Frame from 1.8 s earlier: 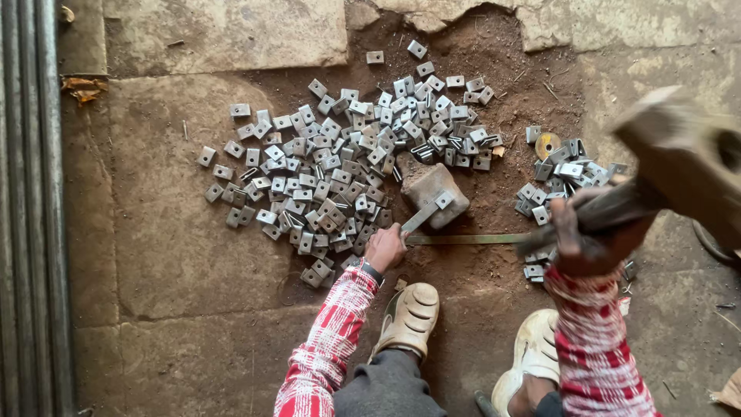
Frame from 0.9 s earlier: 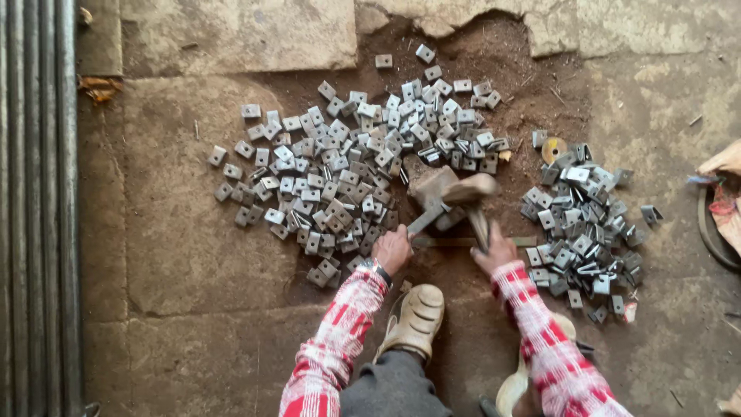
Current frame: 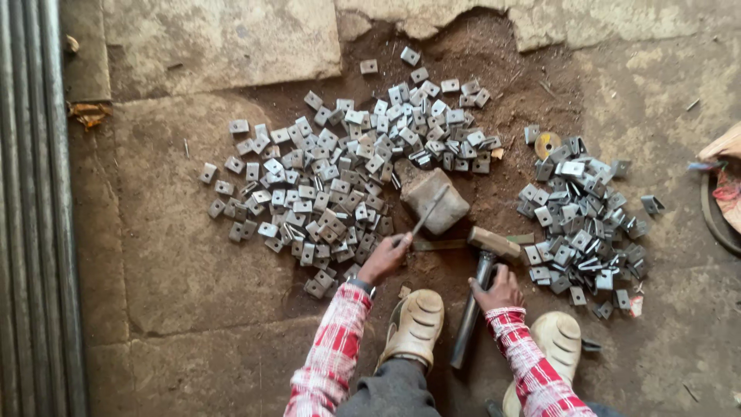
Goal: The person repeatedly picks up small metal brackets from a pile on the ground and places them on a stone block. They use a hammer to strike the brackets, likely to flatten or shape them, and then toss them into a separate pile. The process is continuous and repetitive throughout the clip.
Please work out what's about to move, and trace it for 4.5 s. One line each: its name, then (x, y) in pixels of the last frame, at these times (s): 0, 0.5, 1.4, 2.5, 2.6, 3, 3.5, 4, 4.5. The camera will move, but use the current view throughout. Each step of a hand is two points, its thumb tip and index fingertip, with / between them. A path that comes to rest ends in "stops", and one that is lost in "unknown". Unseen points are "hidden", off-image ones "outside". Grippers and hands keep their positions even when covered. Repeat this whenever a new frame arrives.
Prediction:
flat steel bar: (425, 215) (449, 240) (388, 258) (388, 256) (388, 252) (406, 243) (400, 229) (411, 218) (415, 215)
small metal bracket: (442, 192) (475, 209) (447, 231) (376, 67) stops
small metal bracket: hidden hidden hidden (603, 165) (600, 156) (521, 184) (438, 196) stops
left hand: (411, 235)/(412, 251) (433, 261)/(431, 275) (377, 282)/(375, 298) (374, 284)/(375, 279) (375, 281)/(374, 276) (386, 269)/(386, 266) (379, 251)/(383, 250) (394, 226)/(394, 239) (399, 222)/(390, 244)
right hand: (469, 278)/(497, 264) (481, 197)/(469, 201) (444, 240)/(450, 222) (571, 176)/(587, 157) (573, 172)/(581, 153) (516, 185)/(524, 169) (446, 196)/(442, 182) (444, 207)/(432, 190) (456, 210)/(456, 184)

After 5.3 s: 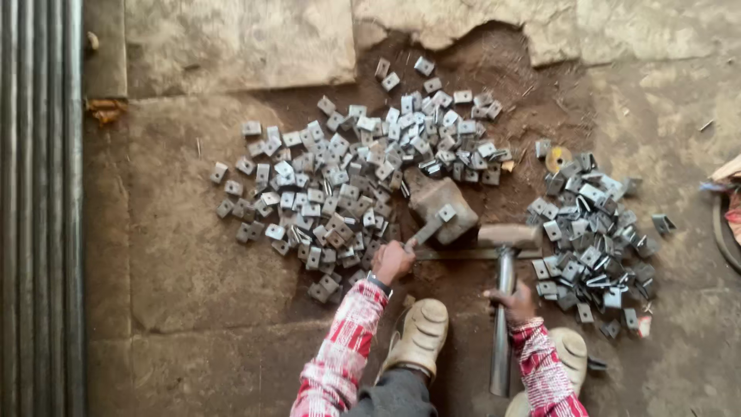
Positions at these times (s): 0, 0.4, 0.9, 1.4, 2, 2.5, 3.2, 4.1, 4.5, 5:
sledge hammer with steel handle: (507, 261) (705, 226) (521, 174) (470, 204) (466, 213) (517, 205) (547, 219) (560, 188) (472, 193) (486, 194)
right hand: (487, 285)/(493, 273) (555, 229)/(592, 211) (496, 231)/(527, 208) (472, 249)/(490, 226) (471, 243)/(490, 222) (479, 237)/(504, 220) (514, 257)/(535, 246) (507, 221)/(536, 206) (480, 239)/(495, 215) (478, 248)/(510, 218)

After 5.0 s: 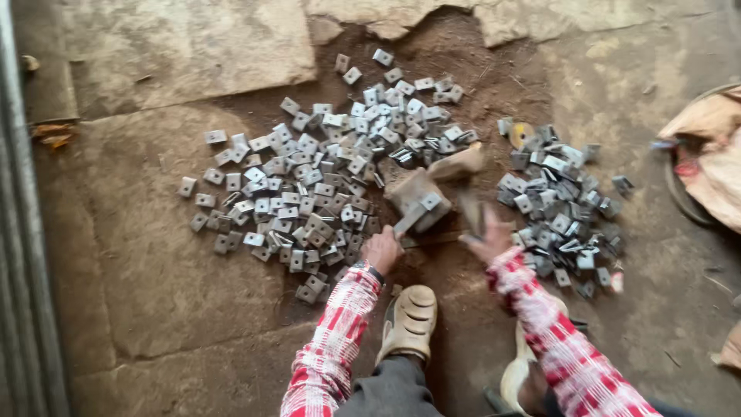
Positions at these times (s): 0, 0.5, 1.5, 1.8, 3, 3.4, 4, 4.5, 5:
sledge hammer with steel handle: (463, 182) (457, 210) (468, 264) (467, 272) (467, 272) (467, 272) (467, 272) (474, 258) (629, 174)
flat steel bar: (409, 220) (412, 222) (367, 182) (364, 230) (397, 227) (403, 219) (400, 212) stops
small metal bracket: hidden hidden hidden (546, 192) (430, 193) (424, 198) (421, 195) stops
left hand: (399, 235)/(390, 238) (402, 237)/(394, 240) (372, 205)/(375, 207) (362, 257)/(370, 254) (379, 257)/(384, 249) (385, 232)/(384, 234) (384, 222)/(376, 244) (385, 220)/(376, 242) (386, 220)/(378, 238)
right hand: (461, 236)/(488, 204) (459, 261)/(480, 231) (480, 256)/(493, 260) (534, 198)/(555, 191) (424, 201)/(433, 179) (432, 200)/(426, 185) (437, 194)/(436, 183) (453, 272)/(468, 269) (498, 220)/(510, 202)

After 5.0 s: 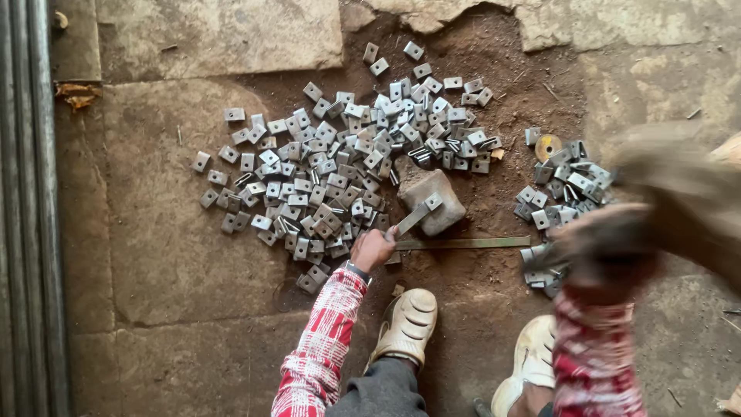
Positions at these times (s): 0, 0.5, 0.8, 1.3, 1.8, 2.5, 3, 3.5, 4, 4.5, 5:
sledge hammer with steel handle: (666, 214) (482, 188) (639, 156) (539, 154) (474, 179) (535, 164) (482, 229) (539, 216) (472, 199) (479, 201) (463, 206)
left hand: (394, 226)/(384, 243) (398, 227)/(386, 239) (400, 227)/(391, 240) (400, 226)/(390, 238) (399, 230)/(389, 241) (401, 228)/(392, 240) (401, 232)/(393, 243) (399, 237)/(392, 233) stops
right hand: (513, 241)/(527, 223) (468, 228)/(494, 197) (487, 216)/(529, 183) (504, 205)/(530, 180) (469, 222)/(491, 197) (501, 210)/(522, 196) (463, 265)/(491, 243) (511, 254)/(533, 237) (473, 230)/(489, 214) (470, 231)/(494, 213) (462, 236)/(479, 216)

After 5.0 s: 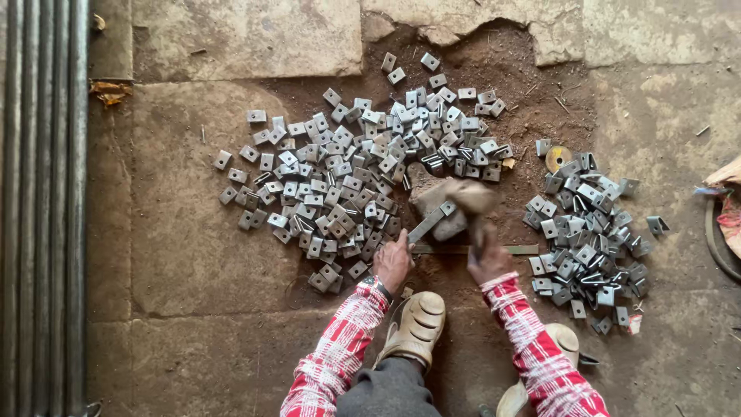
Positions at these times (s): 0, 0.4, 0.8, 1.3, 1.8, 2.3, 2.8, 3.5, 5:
sledge hammer with steel handle: (475, 211) (488, 267) (483, 280) (484, 280) (479, 283) stops
flat steel bar: (425, 226) (427, 216) (403, 157) (388, 157) (391, 215) (389, 223) (388, 223) (411, 235) (425, 230)
small metal bracket: (447, 207) (445, 191) (410, 118) hidden hidden hidden hidden hidden hidden
small metal bracket: hidden hidden hidden hidden hidden hidden (570, 237) (526, 231) (447, 215)
left hand: (409, 245)/(403, 239) (418, 238)/(410, 228) (408, 182)/(399, 170) (387, 185)/(383, 185) (381, 248)/(382, 239) (380, 255)/(379, 247) (378, 256)/(379, 248) (399, 275)/(395, 254) (407, 234)/(394, 256)
right hand: (472, 243)/(489, 223) (467, 299)/(493, 278) (469, 301)/(487, 300) (479, 290)/(495, 285) (553, 246)/(568, 227) (551, 243)/(569, 237) (566, 243)/(578, 230) (513, 247)/(515, 230) (473, 268)/(502, 255)

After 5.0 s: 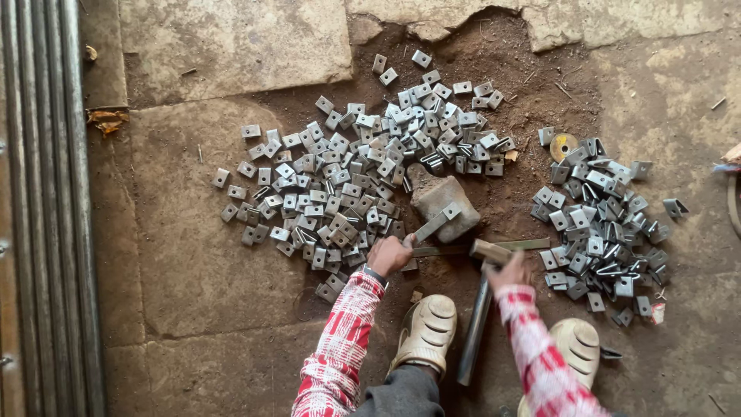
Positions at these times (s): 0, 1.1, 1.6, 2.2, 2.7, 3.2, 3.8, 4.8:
sledge hammer with steel handle: (486, 278) (545, 192) (654, 166) (585, 165) (523, 179) (496, 209) (491, 219) (500, 244)
right hand: (484, 263)/(514, 248) (482, 238)/(506, 218) (536, 219)/(570, 185) (525, 223)/(555, 200) (502, 224)/(534, 195) (487, 238)/(515, 211) (486, 266)/(512, 237) (485, 280)/(507, 259)

